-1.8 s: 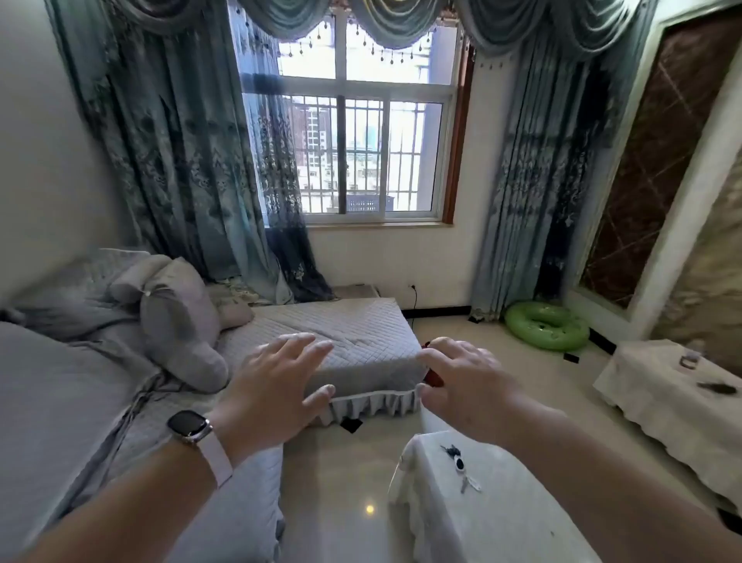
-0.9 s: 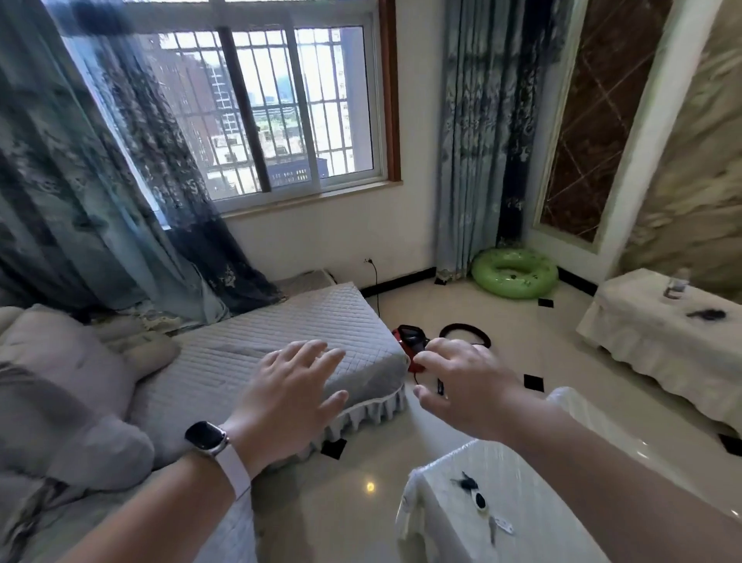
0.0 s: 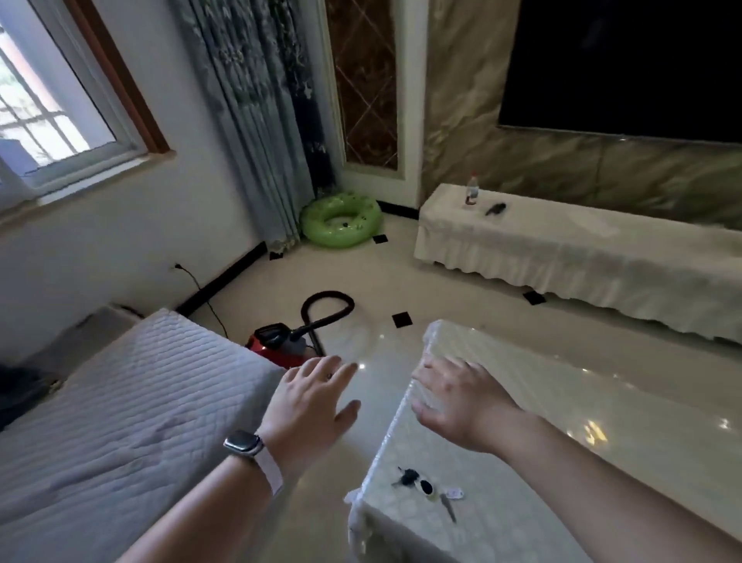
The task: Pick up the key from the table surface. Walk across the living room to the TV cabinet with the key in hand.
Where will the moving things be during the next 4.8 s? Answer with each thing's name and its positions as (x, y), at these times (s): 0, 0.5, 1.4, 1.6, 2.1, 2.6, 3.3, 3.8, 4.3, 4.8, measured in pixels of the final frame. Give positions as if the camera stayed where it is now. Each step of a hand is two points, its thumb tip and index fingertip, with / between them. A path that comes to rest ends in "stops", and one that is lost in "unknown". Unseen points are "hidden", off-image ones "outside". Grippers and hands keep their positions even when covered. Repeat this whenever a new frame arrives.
black key bunch with white fob: (414, 482) (414, 482) (414, 482) (421, 482) (413, 478) (413, 452) (453, 486) outside hidden hidden
silver key with white tag: (450, 500) (450, 500) (450, 500) (445, 499) (443, 487) (441, 472) hidden hidden hidden hidden
left hand: (361, 402)/(357, 364) (376, 415)/(383, 397) (419, 479)/(418, 472) (417, 476)/(415, 470) (414, 480)/(408, 474) (423, 449)/(415, 448) (467, 478)/(464, 476) outside unknown
right hand: (414, 401)/(413, 372) (421, 443)/(432, 428) (445, 499)/(453, 487) (446, 503)/(453, 497) (442, 503)/(446, 504) (442, 472)/(445, 479) (519, 544)/(513, 549) outside unknown

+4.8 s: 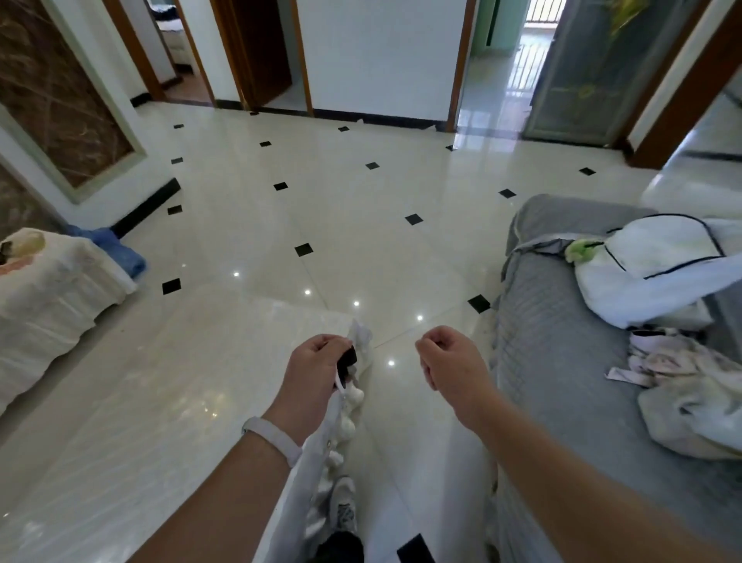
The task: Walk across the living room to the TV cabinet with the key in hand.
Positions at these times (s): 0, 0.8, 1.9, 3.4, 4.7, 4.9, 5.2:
black key bunch with white fob: (345, 366) (359, 228) (407, 141) (296, 68) (112, 94) (90, 97) (57, 92)
left hand: (349, 342)/(355, 352) (362, 212)/(362, 218) (409, 131)/(410, 133) (292, 62)/(294, 66) (102, 90)/(106, 92) (79, 91)/(83, 95) (47, 89)/(53, 92)
right hand: (421, 347)/(419, 353) (416, 221)/(414, 223) (447, 131)/(446, 132) (313, 60)/(314, 61) (123, 73)/(125, 75) (101, 80)/(105, 84) (67, 80)/(71, 83)

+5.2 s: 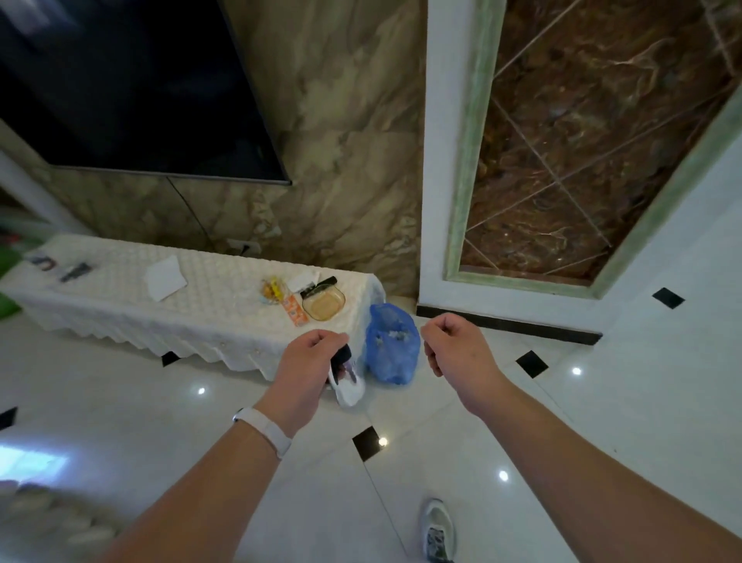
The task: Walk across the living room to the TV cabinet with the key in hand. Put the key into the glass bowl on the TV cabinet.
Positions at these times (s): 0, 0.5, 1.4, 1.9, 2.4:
black key bunch with white fob: (341, 361) (308, 288) (285, 266) (315, 301) (315, 295)
left hand: (345, 336)/(345, 348) (308, 267)/(310, 276) (285, 257)/(285, 263) (310, 295)/(312, 299) (315, 298)/(313, 295)
right hand: (426, 330)/(423, 340) (375, 257)/(373, 264) (320, 245)/(319, 247) (327, 288)/(328, 288) (323, 292)/(326, 293)

